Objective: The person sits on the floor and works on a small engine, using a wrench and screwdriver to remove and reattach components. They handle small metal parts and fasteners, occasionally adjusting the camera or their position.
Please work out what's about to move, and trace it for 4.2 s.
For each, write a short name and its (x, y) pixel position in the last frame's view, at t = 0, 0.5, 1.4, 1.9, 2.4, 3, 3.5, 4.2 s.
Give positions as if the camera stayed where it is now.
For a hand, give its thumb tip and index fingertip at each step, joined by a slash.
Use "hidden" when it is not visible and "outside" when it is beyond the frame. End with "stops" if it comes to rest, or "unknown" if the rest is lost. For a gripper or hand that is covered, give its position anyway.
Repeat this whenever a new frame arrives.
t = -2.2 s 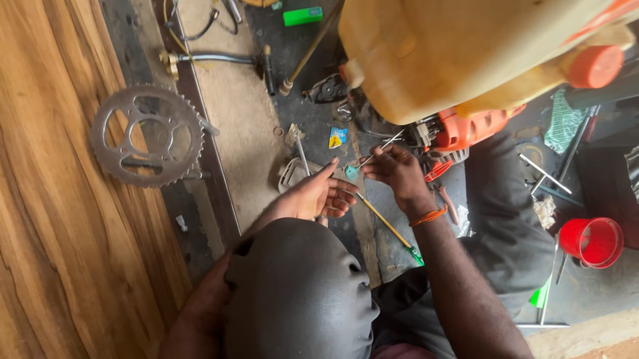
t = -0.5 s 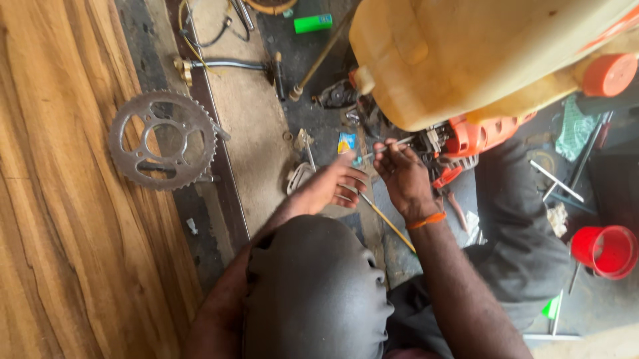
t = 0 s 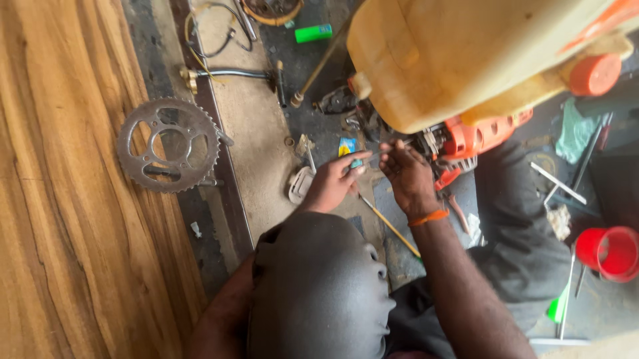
T-handle wrench with teal grip: (375, 156) (380, 156) (380, 161) (381, 158) (381, 157) (384, 156) (385, 170) (387, 173)
left hand: (360, 170)/(368, 159) (353, 167)/(359, 153) (357, 158)/(370, 182) (362, 175)/(368, 157) (364, 179)/(366, 153) (363, 165)/(364, 170) (351, 169)/(365, 201) (362, 182)/(370, 206)
right hand: (399, 144)/(391, 144) (403, 143)/(391, 141) (402, 146)/(391, 140) (403, 143)/(391, 142) (406, 142)/(396, 141) (406, 144)/(398, 141) (408, 159)/(401, 155) (409, 160)/(400, 157)

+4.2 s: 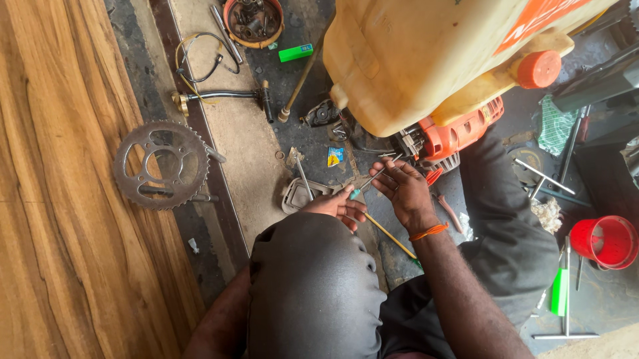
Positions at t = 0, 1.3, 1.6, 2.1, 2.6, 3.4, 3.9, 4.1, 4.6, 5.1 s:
left hand: (350, 188)/(361, 210) (337, 175)/(336, 185) (306, 137)/(285, 173) (346, 181)/(350, 183) (350, 181)/(352, 175) (350, 185)/(357, 174) (348, 174)/(347, 177) (370, 182)/(369, 172) (355, 173)/(355, 162) (354, 177)/(357, 183)
right hand: (392, 163)/(384, 161) (394, 160)/(384, 158) (392, 160)/(384, 157) (399, 158)/(390, 153) (395, 153)/(385, 150) stops

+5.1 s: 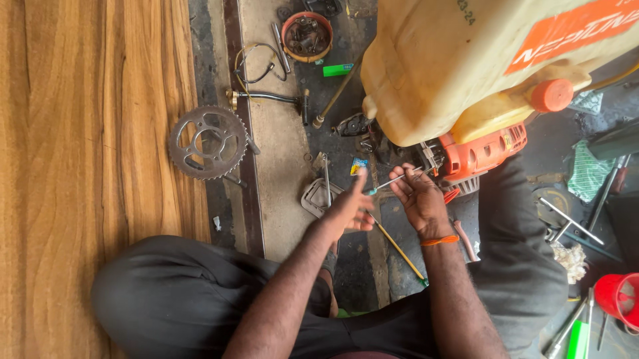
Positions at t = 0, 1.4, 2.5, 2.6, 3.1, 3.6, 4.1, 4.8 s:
left hand: (373, 187)/(375, 195) (374, 184)/(372, 185) (371, 180)/(380, 194) (379, 185)/(378, 179) (382, 193)/(373, 183) (375, 183)/(378, 202) (380, 188)/(380, 191) (379, 189)/(380, 189)

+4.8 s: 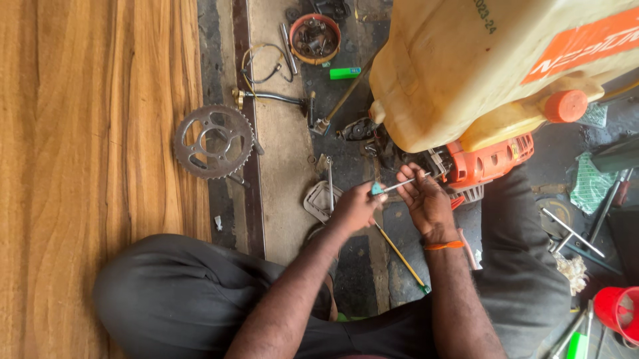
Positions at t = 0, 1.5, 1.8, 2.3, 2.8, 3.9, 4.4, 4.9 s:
left hand: (385, 191)/(385, 191) (384, 191)/(383, 201) (373, 180)/(384, 211) (372, 183)/(379, 217) (383, 191)/(377, 194) (366, 182)/(369, 193) (366, 182)/(373, 191) (371, 180)/(372, 176)
right hand: (424, 172)/(412, 165) (424, 173)/(410, 165) (420, 174)/(408, 166) (421, 174)/(410, 165) (420, 175)/(410, 166) (410, 167)/(400, 163) stops

